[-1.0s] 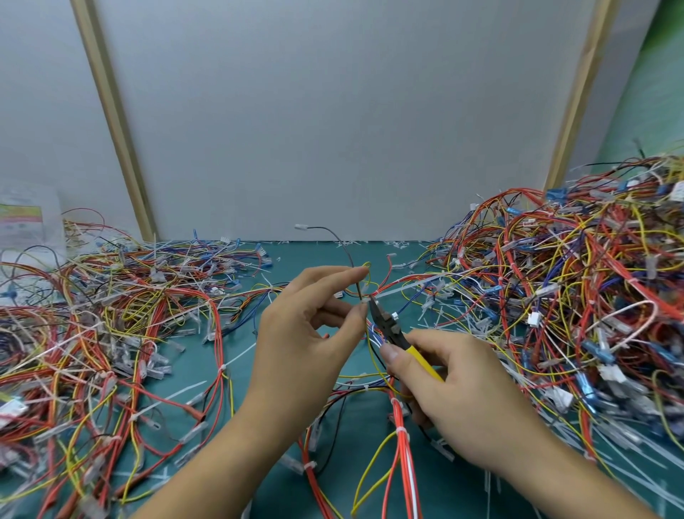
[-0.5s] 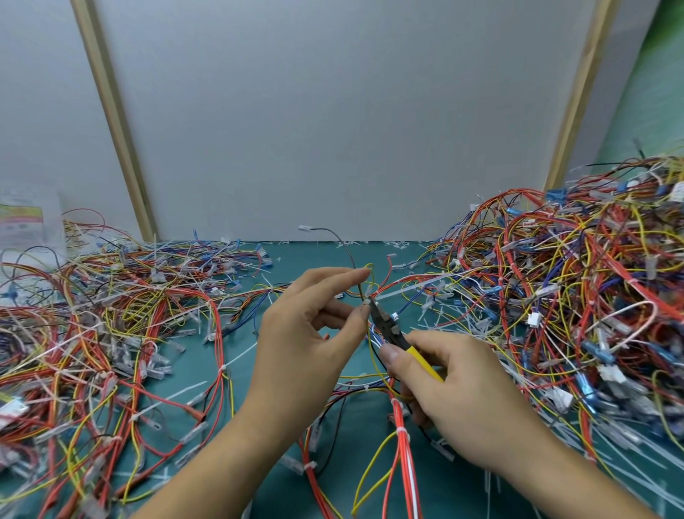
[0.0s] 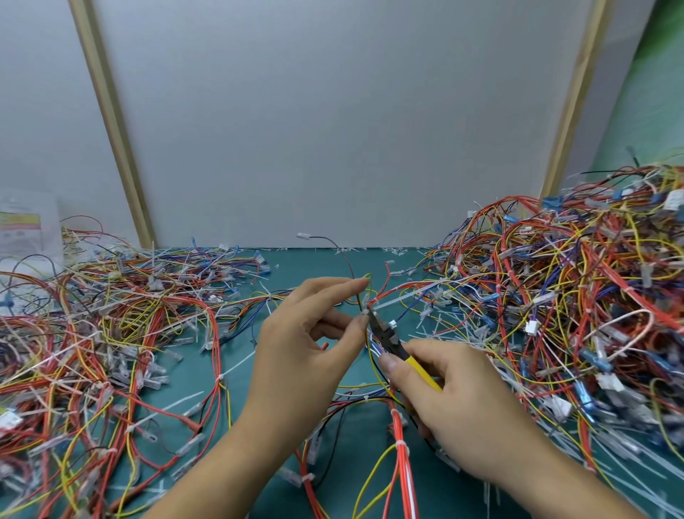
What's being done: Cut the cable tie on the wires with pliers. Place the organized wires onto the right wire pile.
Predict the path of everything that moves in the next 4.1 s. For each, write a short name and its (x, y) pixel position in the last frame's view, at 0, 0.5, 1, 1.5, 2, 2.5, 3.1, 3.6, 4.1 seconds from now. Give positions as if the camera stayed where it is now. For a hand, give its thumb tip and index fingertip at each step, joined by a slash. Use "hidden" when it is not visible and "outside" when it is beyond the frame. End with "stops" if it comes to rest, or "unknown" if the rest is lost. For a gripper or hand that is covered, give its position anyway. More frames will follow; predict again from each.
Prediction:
yellow-handled cutting pliers: (401, 352) (404, 353) (403, 355) (445, 313) (484, 358) (428, 405) (460, 501) stops
tied multicolored wire harness: (381, 395) (382, 395) (383, 399) (399, 385) (316, 410) outside (330, 61) (554, 221) outside
left hand: (364, 318)/(373, 284) (365, 319)/(374, 285) (366, 320)/(375, 285) (405, 328)/(383, 333) (341, 396)/(356, 391) unknown
right hand: (383, 353)/(414, 391) (384, 352)/(417, 394) (383, 353)/(424, 389) (415, 310)/(417, 318) (439, 344)/(448, 372) (405, 403)/(437, 398) unknown

